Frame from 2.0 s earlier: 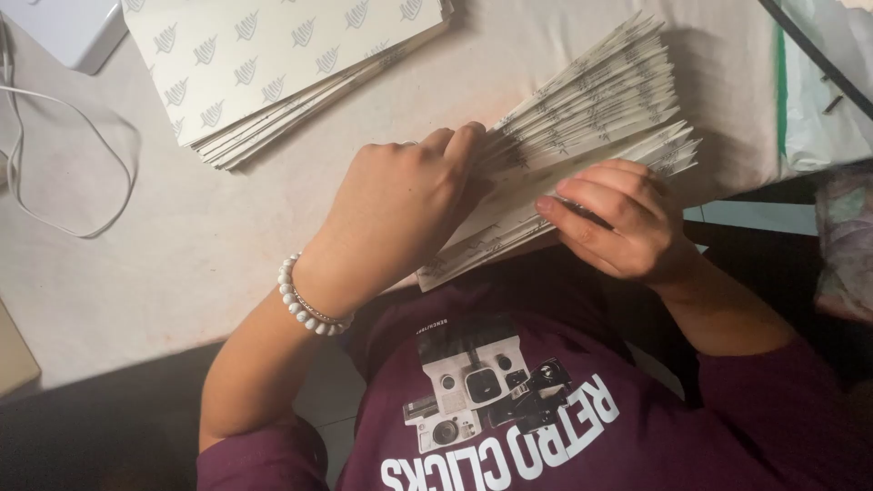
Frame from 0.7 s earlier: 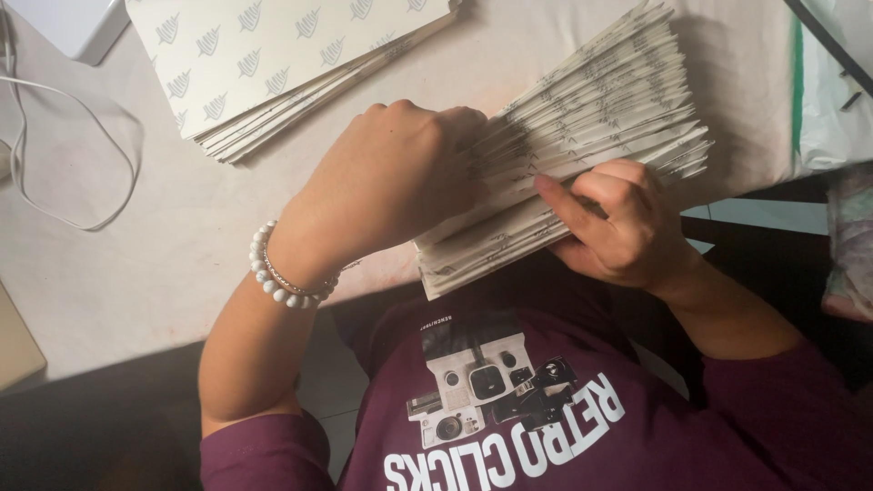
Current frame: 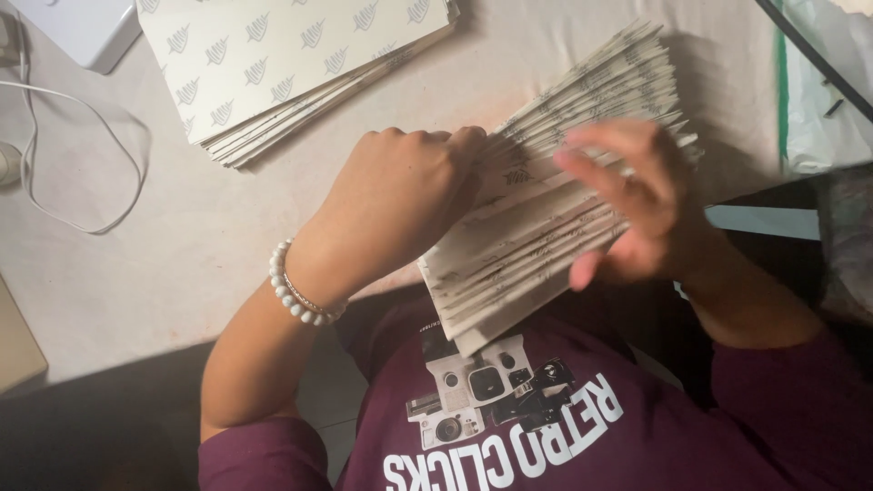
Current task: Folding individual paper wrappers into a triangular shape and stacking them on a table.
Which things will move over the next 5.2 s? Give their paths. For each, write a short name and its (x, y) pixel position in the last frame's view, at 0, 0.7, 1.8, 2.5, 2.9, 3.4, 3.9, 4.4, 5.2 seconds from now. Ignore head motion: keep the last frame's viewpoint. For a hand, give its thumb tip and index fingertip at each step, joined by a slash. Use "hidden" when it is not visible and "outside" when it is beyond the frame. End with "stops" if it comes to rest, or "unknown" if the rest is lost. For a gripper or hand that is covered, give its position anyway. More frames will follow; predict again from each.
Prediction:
stack of folded leaf-print wrappers: (546, 198) (539, 199) (518, 182) (450, 103) (583, 175) (492, 106) (479, 168) (475, 189) (509, 200)
left hand: (470, 168)/(446, 183) (444, 353)/(395, 137) (462, 214)/(439, 174) (452, 229)/(357, 111) (443, 330)/(410, 166) (463, 198)/(441, 159) (479, 352)/(455, 241) (451, 244)/(384, 153) (484, 74)/(487, 36)
right hand: (564, 280)/(559, 152) (544, 220)/(507, 130) (550, 199)/(500, 133) (484, 166)/(505, 73) (467, 159)/(485, 52) (449, 212)/(459, 60) (516, 195)/(459, 121) (526, 186)/(515, 143) (587, 11)/outside

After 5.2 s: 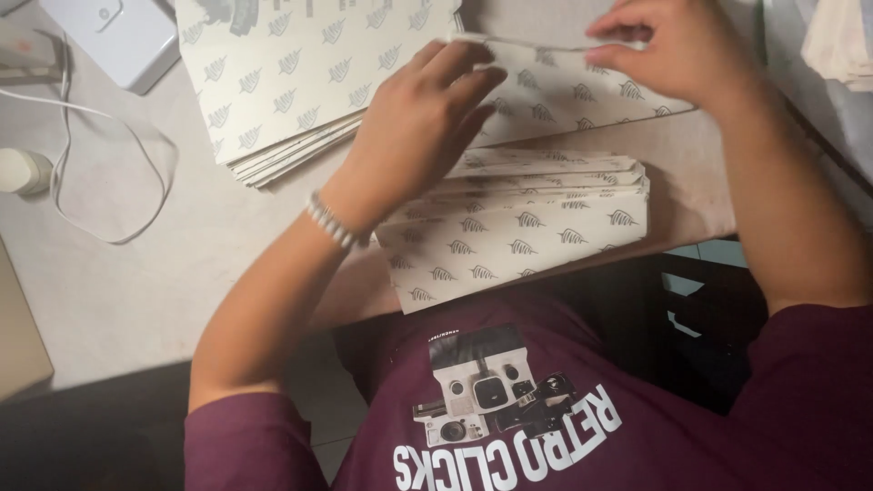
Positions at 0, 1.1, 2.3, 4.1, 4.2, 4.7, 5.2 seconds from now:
leaf-print paper wrapper: (566, 93) (618, 79) (577, 98) (572, 93) (569, 100) (582, 96) (570, 95)
left hand: (493, 110)/(497, 77) (531, 38)/(542, 46) (500, 105)/(502, 112) (448, 103)/(463, 112) (452, 103)/(465, 109) (509, 144)/(486, 109) (484, 97)/(495, 102)
right hand: (586, 57)/(590, 34) (648, 71)/(677, 49) (567, 135)/(569, 95) unknown

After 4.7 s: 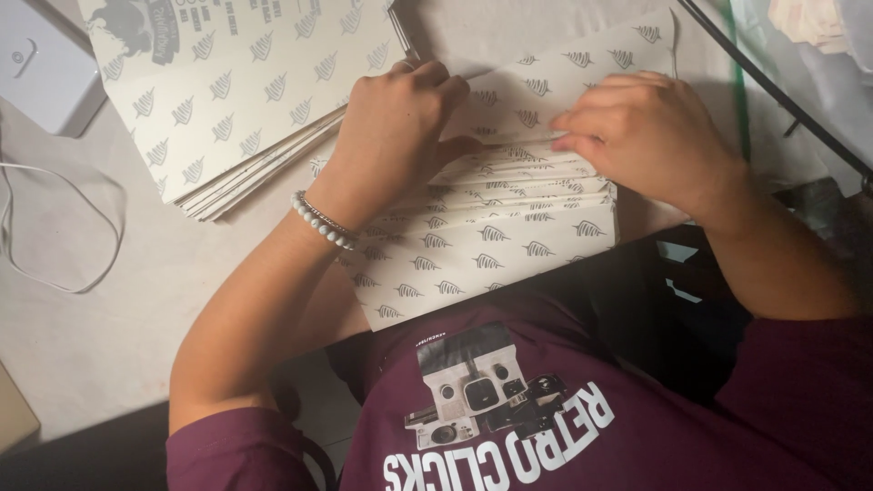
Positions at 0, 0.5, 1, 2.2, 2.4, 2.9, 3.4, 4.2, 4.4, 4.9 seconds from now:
leaf-print paper wrapper: (546, 89) (532, 90) (517, 107) (552, 79) (548, 82) (543, 77) (538, 80) (538, 86) stops
left hand: (474, 146)/(444, 113) (439, 102)/(451, 106) (454, 137)/(462, 142) (446, 152)/(445, 163) (450, 159)/(496, 122) (450, 152)/(488, 133) (432, 155)/(449, 160) (441, 137)/(437, 153) (446, 134)/(444, 150) (417, 132)/(453, 126)
right hand: (551, 141)/(550, 131) (514, 122)/(519, 101) (519, 100)/(486, 69) (629, 127)/(610, 119) (641, 134)/(556, 118) (641, 126)/(593, 121) (546, 126)/(529, 122) (559, 110)/(548, 126) (561, 118)/(545, 127) (544, 77)/(549, 45)

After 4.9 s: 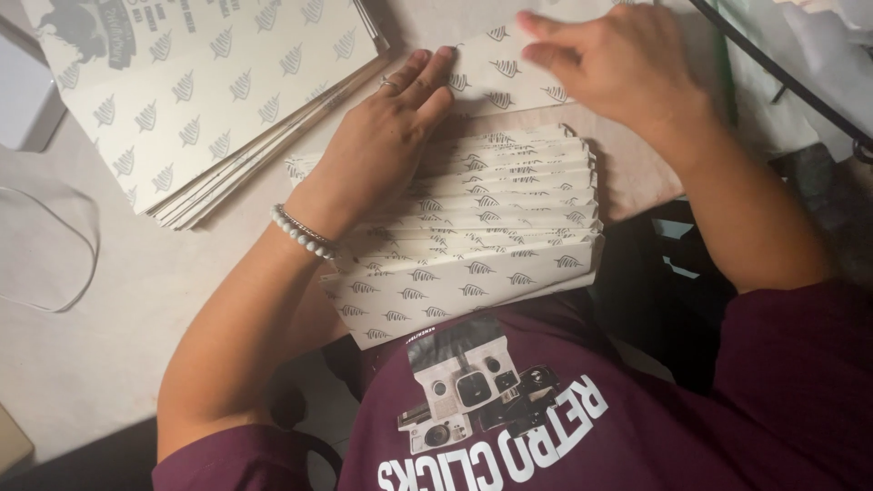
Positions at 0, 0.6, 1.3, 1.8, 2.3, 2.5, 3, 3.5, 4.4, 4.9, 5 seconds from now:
leaf-print paper wrapper: (518, 68) (526, 63) (523, 66) (515, 68) (532, 109) stops
leaf-print paper wrapper: hidden hidden hidden hidden (444, 274) (459, 241) (544, 51) (566, 76) (497, 65) (490, 81) (490, 81)
left hand: (398, 123)/(434, 114) (469, 144)/(488, 115) (445, 151)/(476, 118) (421, 138)/(432, 83) (424, 348)/(412, 274) (357, 251)/(370, 302) (448, 73)/(455, 84) (374, 38)/outside (420, 114)/(413, 133) (377, 276)/(404, 258) (379, 276)/(397, 264)
right hand: (526, 57)/(529, 23) (559, 105)/(558, 85) (563, 34)/(573, 16) (495, 283)/(499, 247) (529, 238)/(522, 240) (545, 206)/(538, 212) (638, 6)/(760, 15) (576, 57)/(535, 14) (518, 109)/(509, 113) (508, 270)/(522, 252) (496, 279)/(502, 258)

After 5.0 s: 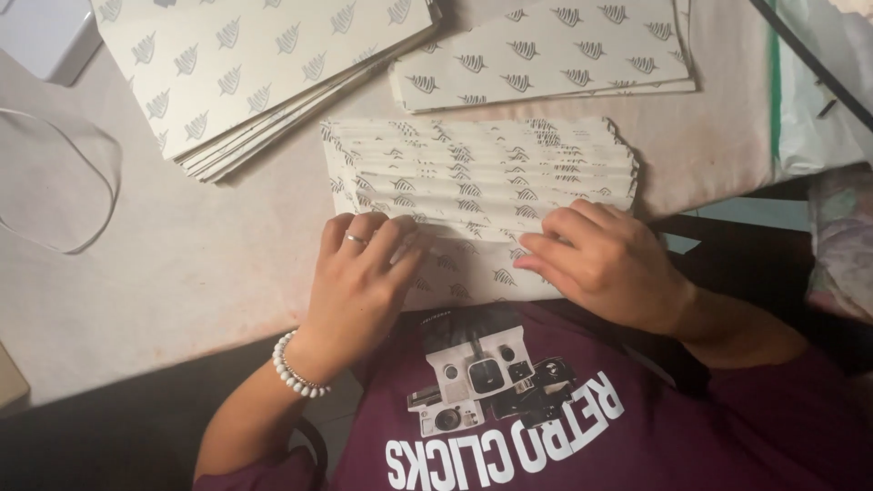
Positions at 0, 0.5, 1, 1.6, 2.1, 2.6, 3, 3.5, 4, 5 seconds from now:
stack of folded leaf-print wrappers: (484, 207) (478, 216) (495, 251) stops
leaf-print paper wrapper: hidden hidden (463, 309) (469, 289) (475, 280) (525, 244) (504, 263) (500, 260) (452, 282) (513, 275)
leaf-print paper wrapper: hidden hidden hidden hidden (422, 220) (379, 248) (475, 219) stops
left hand: (403, 247)/(423, 236) (397, 267)/(408, 275) (393, 331)/(405, 330) (385, 333)/(380, 240) (346, 245)/(342, 227) (336, 254)/(321, 240) (437, 372)/(362, 200) (427, 311)/(422, 293) (390, 294)/(369, 256) (408, 256)/(389, 301)
right hand: (518, 262)/(527, 242) (500, 262)/(507, 244) (515, 312)/(515, 297) (587, 248)/(562, 251) (578, 255)/(576, 266) (630, 247)/(619, 262) (617, 228)/(600, 249) (592, 252)/(600, 237) (513, 267)/(498, 260) (634, 231)/(603, 233)

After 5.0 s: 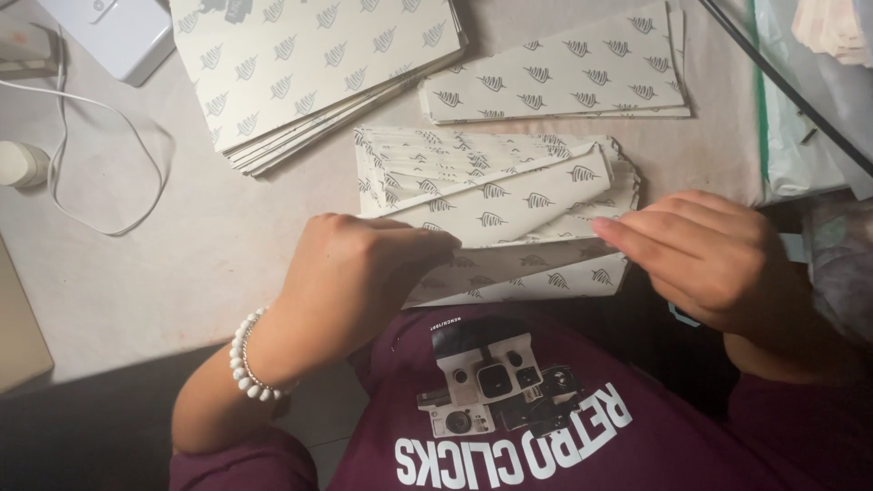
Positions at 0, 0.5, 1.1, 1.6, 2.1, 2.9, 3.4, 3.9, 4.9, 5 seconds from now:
leaf-print paper wrapper: (525, 259) (614, 115) (554, 76) (554, 69) (555, 70) (558, 76) (562, 83) (557, 78) (569, 73) (570, 76)
left hand: (431, 235)/(412, 274) (521, 187)/(518, 152) (499, 119)/(496, 101) (484, 91)/(494, 107) (480, 121)/(484, 147) (487, 109)/(526, 91) (486, 106)/(497, 104) (507, 116)/(504, 100) (506, 125)/(533, 111) (516, 123)/(527, 115)
right hand: (635, 226)/(607, 228) (667, 91)/(709, 20) (570, 124)/(544, 12) (571, 101)/(571, 93) (584, 101)/(578, 107) (589, 111)/(582, 51) (602, 131)/(588, 35) (603, 110)/(592, 71) (648, 104)/(637, 107) (637, 113)/(638, 117)

